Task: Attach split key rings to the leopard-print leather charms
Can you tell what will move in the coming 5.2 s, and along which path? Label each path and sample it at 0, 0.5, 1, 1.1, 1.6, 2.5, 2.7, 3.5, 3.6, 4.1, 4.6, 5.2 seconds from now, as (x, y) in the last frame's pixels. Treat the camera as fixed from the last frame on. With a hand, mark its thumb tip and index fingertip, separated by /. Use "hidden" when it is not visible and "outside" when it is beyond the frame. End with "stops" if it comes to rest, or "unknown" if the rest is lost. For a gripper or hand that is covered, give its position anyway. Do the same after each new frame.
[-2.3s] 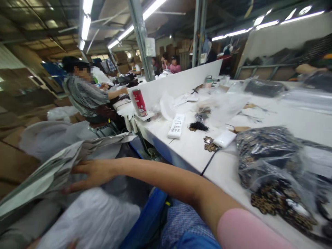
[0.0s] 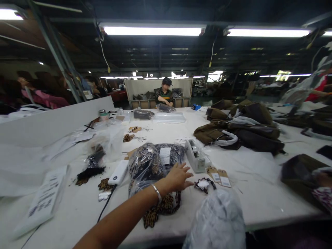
clear plastic bag of white packets: (218, 223) (201, 211) (186, 194) (186, 195) (182, 195) (186, 196) (186, 194) (185, 194) (186, 194) (187, 190) (184, 190) (187, 190)
left hand: (193, 184)/(193, 177) (175, 172)/(177, 170) (173, 176)/(175, 173) (174, 190)/(177, 182) (171, 196)/(172, 196) (174, 193)/(173, 194) (173, 190)/(174, 191) (176, 192)/(177, 190) (176, 192)/(177, 191) (173, 184)/(178, 181) (171, 173)/(175, 167) (175, 165)/(173, 163)
right hand: (188, 209)/(187, 196) (220, 218)/(207, 210) (192, 181)/(188, 179) (190, 180)/(189, 179) (176, 206)/(179, 192) (177, 195)/(177, 197) (178, 194)/(176, 196) (180, 192)/(178, 193) (180, 192)/(178, 194) (180, 192)/(178, 195) (186, 192)/(184, 197) (185, 219)/(178, 221)

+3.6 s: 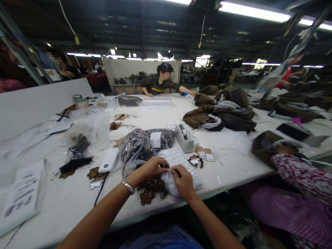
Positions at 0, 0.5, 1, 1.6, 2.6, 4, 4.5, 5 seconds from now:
clear plastic bag of white packets: (177, 172) (178, 169) (176, 168) (179, 169) (178, 169) (178, 172) (185, 170) outside
white tissue wrapper for key rings: hidden hidden hidden hidden hidden (157, 139) (165, 147) (172, 155)
small white wrapped packet: hidden hidden hidden hidden hidden (150, 149) (159, 154) (167, 160)
left hand: (169, 171)/(169, 170) (166, 165)/(170, 162) (163, 156)/(167, 150) (166, 148)/(165, 147) (174, 173)/(175, 167) (174, 152)/(178, 151) (172, 154)/(183, 149) outside
right hand: (173, 170)/(171, 172) (173, 171)/(171, 173) (178, 170)/(176, 174) (177, 191)/(172, 193) (193, 180)/(191, 171) (189, 184)/(193, 170) unknown

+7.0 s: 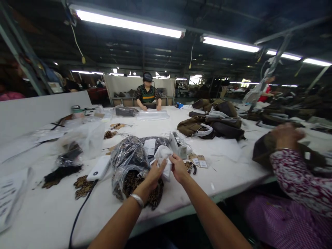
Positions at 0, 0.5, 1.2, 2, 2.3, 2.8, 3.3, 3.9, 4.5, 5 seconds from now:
white tissue wrapper for key rings: (163, 156) (168, 162) (166, 155) (170, 147) (165, 148) (171, 146) (170, 145) (173, 151) (179, 152) (237, 210)
small white wrapped packet: (167, 172) (167, 172) (167, 172) (167, 172) (167, 172) (167, 172) (167, 172) (163, 167) (159, 162) (160, 161)
bunch of silver split key rings: hidden (165, 165) (166, 165) (168, 174) stops
left hand: (167, 160)/(166, 157) (161, 168)/(160, 161) (169, 160)/(164, 156) (168, 168)/(165, 157) (165, 163)/(161, 155) (156, 155)/(156, 154) (149, 152)/(146, 146) (171, 171)/(175, 167) (166, 173)/(171, 169) (152, 170)/(156, 163)
right hand: (168, 156)/(167, 155) (178, 149)/(179, 149) (177, 140)/(178, 139) (177, 128)/(175, 127) (174, 125)/(171, 123) (190, 124)/(187, 123) (198, 130)/(197, 133) (193, 135)/(192, 139) (194, 134)/(193, 137) (242, 175)/(231, 168)

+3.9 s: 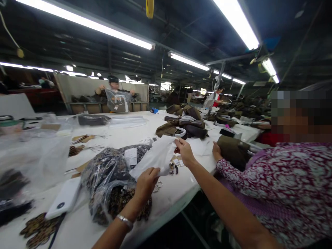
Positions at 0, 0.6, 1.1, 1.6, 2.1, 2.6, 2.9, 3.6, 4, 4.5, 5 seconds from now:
white tissue wrapper for key rings: (157, 156) (163, 156) (213, 193) hidden hidden hidden hidden hidden hidden hidden hidden
small white wrapped packet: (148, 174) (143, 171) (147, 170) (148, 168) (150, 167) (148, 168) (150, 163) (160, 174) stops
single silver split key ring: hidden hidden hidden hidden hidden hidden hidden (164, 180) (171, 178) (160, 197) (158, 195)
left hand: (158, 177)/(161, 171) (153, 180)/(157, 174) (139, 180)/(141, 173) (143, 172)/(143, 169) (147, 173)/(148, 167) (142, 175)/(146, 167) (149, 159)/(149, 159) (146, 197)/(145, 198) (144, 191)/(143, 194) (148, 208)/(152, 203) (144, 189)/(145, 184)
right hand: (175, 140)/(174, 143) (175, 139)/(174, 142) (212, 165)/(205, 162) (220, 245)/(210, 233) (163, 185)/(160, 182) (162, 181)/(160, 183) (164, 176)/(162, 181) (165, 178)/(163, 181) (173, 173)/(169, 175) (161, 197)/(159, 199) (161, 193)/(159, 193)

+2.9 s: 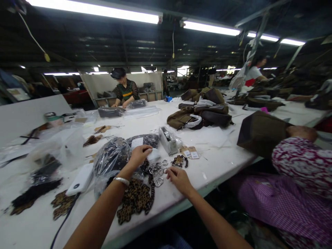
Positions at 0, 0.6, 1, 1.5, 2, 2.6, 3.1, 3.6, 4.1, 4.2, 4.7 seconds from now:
small white wrapped packet: (153, 154) (163, 167) stops
single silver split key ring: hidden (168, 173) (176, 172) (159, 194) (157, 191) (150, 201) (145, 209) (148, 211) (147, 217) (148, 217) (151, 215)
leopard-print leather charm: hidden hidden hidden (145, 197) (142, 197) (141, 221) (142, 221) (138, 221) (142, 227) (142, 228) (145, 232)
left hand: (152, 150)/(154, 149) (148, 189)/(147, 190) (146, 182)/(145, 185) (149, 201)/(154, 197) (140, 184)/(143, 177) (140, 213)/(145, 212) (142, 214)/(147, 213) (139, 217)/(144, 217) (143, 219)/(147, 218) (144, 221)/(149, 220) (145, 225)/(149, 222)
right hand: (168, 169)/(166, 175) (169, 171)/(167, 175) (178, 168)/(175, 169) (159, 195)/(159, 195) (159, 190)/(158, 188) (152, 196)/(154, 197) (146, 207)/(147, 206) (148, 204)/(150, 207) (147, 217)/(145, 214) (147, 222)/(144, 214) (152, 211)/(148, 206)

